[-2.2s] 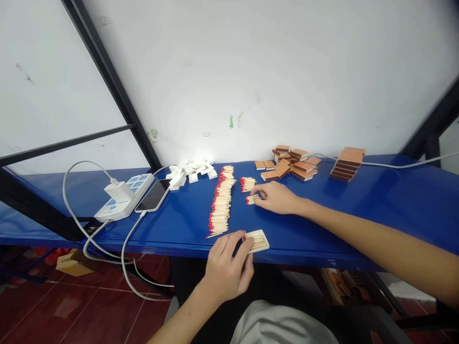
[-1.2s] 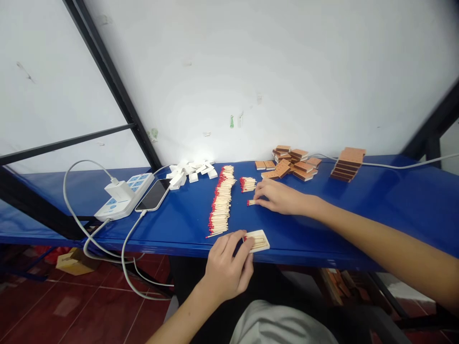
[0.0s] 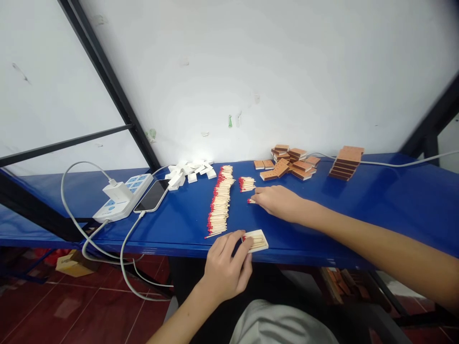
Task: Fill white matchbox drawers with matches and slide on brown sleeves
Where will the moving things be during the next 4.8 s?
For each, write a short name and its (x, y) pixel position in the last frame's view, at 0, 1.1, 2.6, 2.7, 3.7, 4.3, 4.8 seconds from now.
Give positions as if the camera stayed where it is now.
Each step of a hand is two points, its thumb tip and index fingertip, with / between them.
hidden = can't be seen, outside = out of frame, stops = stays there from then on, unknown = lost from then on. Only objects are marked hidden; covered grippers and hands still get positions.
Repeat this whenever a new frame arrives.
small bunch of red-tipped matches: (252, 201) (253, 201) (254, 202) (255, 201) (251, 219) (251, 237) (252, 239)
left hand: (246, 255)/(253, 242) (245, 255)/(252, 241) (246, 255)/(252, 240) (245, 254)/(252, 239) (247, 255)/(244, 228) (248, 254)/(248, 230) (247, 254)/(250, 247)
right hand: (260, 200)/(260, 206) (256, 201)/(253, 203) (258, 201)/(254, 204) (258, 200)/(255, 202) (252, 222)/(249, 224) (253, 244)/(250, 245) (257, 240)/(252, 244)

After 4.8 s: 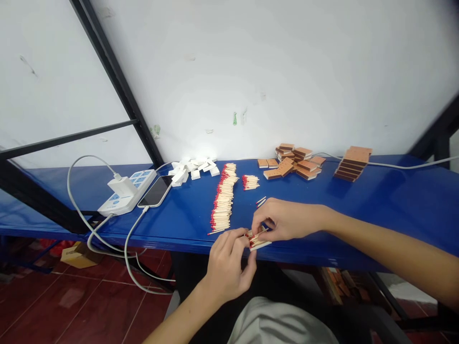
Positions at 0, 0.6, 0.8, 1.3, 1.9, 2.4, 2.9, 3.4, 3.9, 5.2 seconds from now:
left hand: (250, 252)/(253, 245) (251, 252)/(254, 242) (252, 251)/(256, 239) (250, 251)/(256, 241) (250, 251)/(257, 239) (251, 252)/(254, 241) (251, 251)/(256, 238) stops
right hand: (261, 238)/(256, 241) (259, 238)/(253, 242) (261, 237)/(255, 241) (262, 236)/(264, 237) (261, 237)/(259, 239) (263, 245)/(262, 241) (259, 237)/(259, 235) (274, 208)/(265, 205) (269, 206)/(262, 201) (264, 203)/(264, 203)

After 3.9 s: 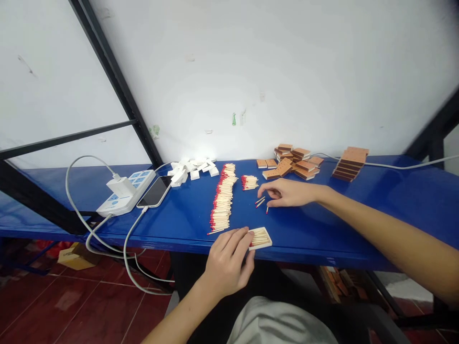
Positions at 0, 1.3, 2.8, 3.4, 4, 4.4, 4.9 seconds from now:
few loose red-tipped matches: (260, 202) (261, 202) (262, 210) (257, 238) (257, 236) hidden hidden
right hand: (268, 206)/(261, 201) (264, 203)/(263, 203) (266, 214)/(271, 214) (268, 245)/(266, 246) (260, 245)/(269, 241) (256, 231)/(270, 229) (257, 194)/(249, 187)

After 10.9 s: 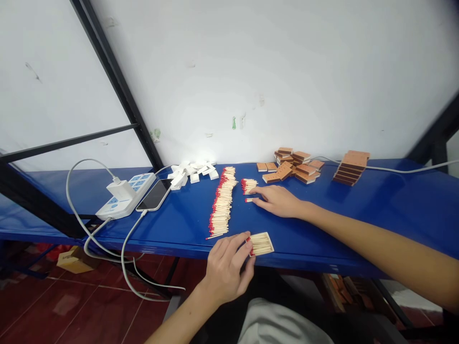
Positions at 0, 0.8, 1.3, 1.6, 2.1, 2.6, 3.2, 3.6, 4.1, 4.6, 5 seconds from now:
left hand: (249, 257)/(255, 244) (246, 258)/(250, 259) (245, 257)/(251, 256) (249, 260)/(254, 254) (249, 261)/(255, 251) stops

